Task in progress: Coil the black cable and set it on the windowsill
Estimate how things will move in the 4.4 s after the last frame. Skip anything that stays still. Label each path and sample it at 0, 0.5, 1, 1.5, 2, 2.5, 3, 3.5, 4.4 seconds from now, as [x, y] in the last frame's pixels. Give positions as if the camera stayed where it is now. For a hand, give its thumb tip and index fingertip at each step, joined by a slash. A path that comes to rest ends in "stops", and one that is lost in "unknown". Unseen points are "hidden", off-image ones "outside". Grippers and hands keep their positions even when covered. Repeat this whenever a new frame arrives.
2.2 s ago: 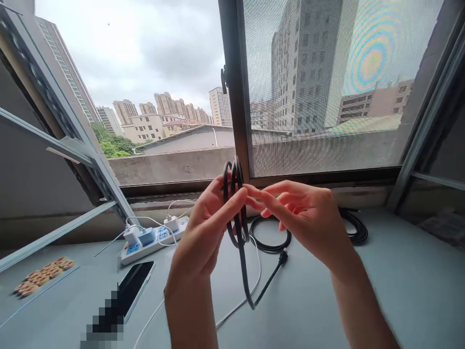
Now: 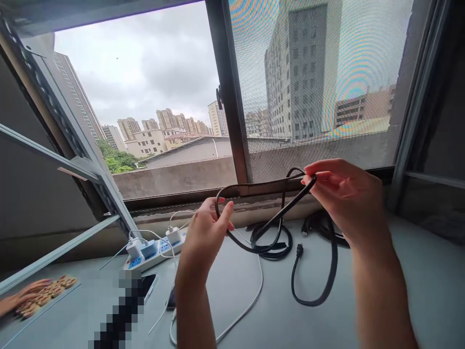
black HDMI cable: [280, 213] [290, 203] [275, 213] [255, 209] [257, 207] [268, 235] [279, 226] [295, 240] [300, 258]
left hand: [237, 202]/[228, 201] [284, 199]/[284, 226] [265, 203]/[273, 211] [172, 185]/[182, 181] [182, 187]/[187, 182] [258, 200]/[259, 195] [245, 195]/[254, 204] [286, 212]/[287, 240] [318, 238]/[310, 263]
right hand: [306, 180]/[307, 173] [295, 192]/[285, 172] [288, 190]/[280, 172] [278, 199]/[269, 188] [278, 188]/[272, 180] [272, 197]/[268, 194] [287, 185]/[281, 181] [283, 193]/[277, 191] [283, 209]/[274, 187]

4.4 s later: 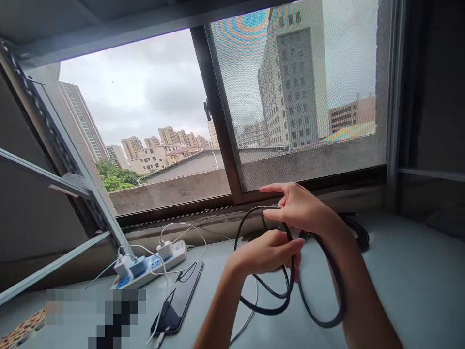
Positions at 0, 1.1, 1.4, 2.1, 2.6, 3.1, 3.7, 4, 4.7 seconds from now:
black HDMI cable: [287, 267] [244, 211] [243, 214] [243, 242] [244, 224] [218, 220] [233, 245] [249, 244] [244, 245]
left hand: [304, 243]/[298, 272] [98, 211]/[128, 243] [171, 212]/[174, 237] [233, 214]/[226, 212] [210, 197]/[212, 210] [56, 221]/[84, 238] [130, 197]/[157, 182] [189, 204]/[193, 177] [153, 197]/[170, 202]
right hand: [270, 214]/[260, 192] [294, 183]/[300, 193] [295, 176]/[302, 186] [240, 204]/[239, 197] [264, 191]/[259, 184] [291, 170]/[293, 176] [287, 173]/[277, 167] [275, 185]/[275, 182] [311, 174]/[312, 168]

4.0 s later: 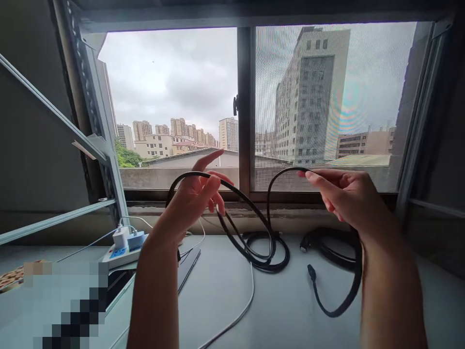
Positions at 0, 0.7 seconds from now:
black HDMI cable: [269, 225] [260, 228]
left hand: [224, 171]/[224, 154] [180, 166]/[191, 176]
right hand: [305, 174]/[299, 176] [340, 172]/[338, 170]

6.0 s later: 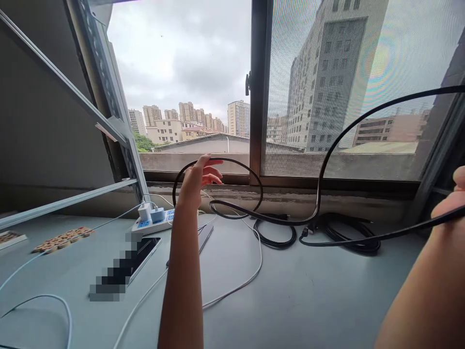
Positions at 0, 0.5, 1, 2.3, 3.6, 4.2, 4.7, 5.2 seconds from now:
black HDMI cable: [280, 218] [280, 200] [282, 220] [288, 217] [297, 176] [329, 173] [334, 157] [303, 160]
left hand: [210, 154]/[223, 164] [221, 154]/[232, 171] [240, 155]/[229, 183] [260, 152]/[273, 176] [265, 150]/[251, 177] [318, 201]/[323, 251] [309, 183]/[315, 179] [284, 168]/[279, 167]

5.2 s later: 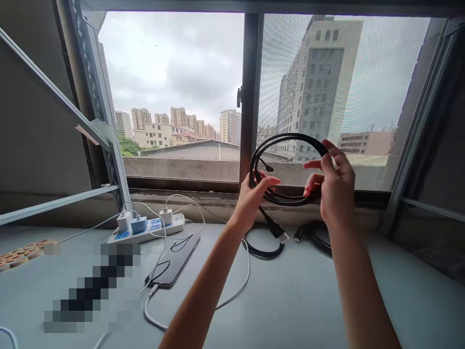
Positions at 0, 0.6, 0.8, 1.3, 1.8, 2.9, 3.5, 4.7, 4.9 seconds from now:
black HDMI cable: [289, 173] [277, 172] [276, 172] [280, 184] [280, 195] [276, 183] [263, 176] [255, 168] [256, 166]
left hand: [272, 179]/[268, 179] [254, 187]/[257, 183] [249, 188]/[252, 184] [259, 188]/[255, 181] [265, 188]/[272, 182] [251, 180]/[263, 184] [243, 180]/[245, 182] [232, 171]/[234, 174] [233, 170]/[235, 173]
right hand: [320, 151]/[318, 143] [302, 156]/[294, 150] [292, 159]/[297, 146] [290, 161]/[294, 144] [288, 165]/[284, 160] [288, 171]/[286, 164] [278, 168]/[283, 169] [273, 168]/[289, 147] [274, 165]/[281, 152]

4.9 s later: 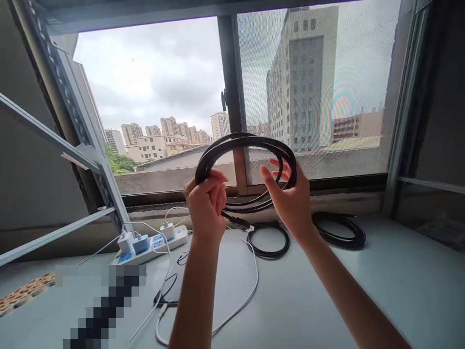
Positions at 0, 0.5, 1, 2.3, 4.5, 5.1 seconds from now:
black HDMI cable: [247, 173] [260, 166] [266, 167] [245, 189] [269, 236] [270, 239]
left hand: [224, 180]/[226, 184] [232, 186]/[228, 195] [235, 193]/[230, 199] [227, 183]/[223, 185] unknown
right hand: [265, 168]/[271, 154] [279, 157]/[284, 139] [289, 156]/[303, 125] [270, 187]/[267, 147] [274, 224]/[277, 224] [286, 217]/[289, 214]

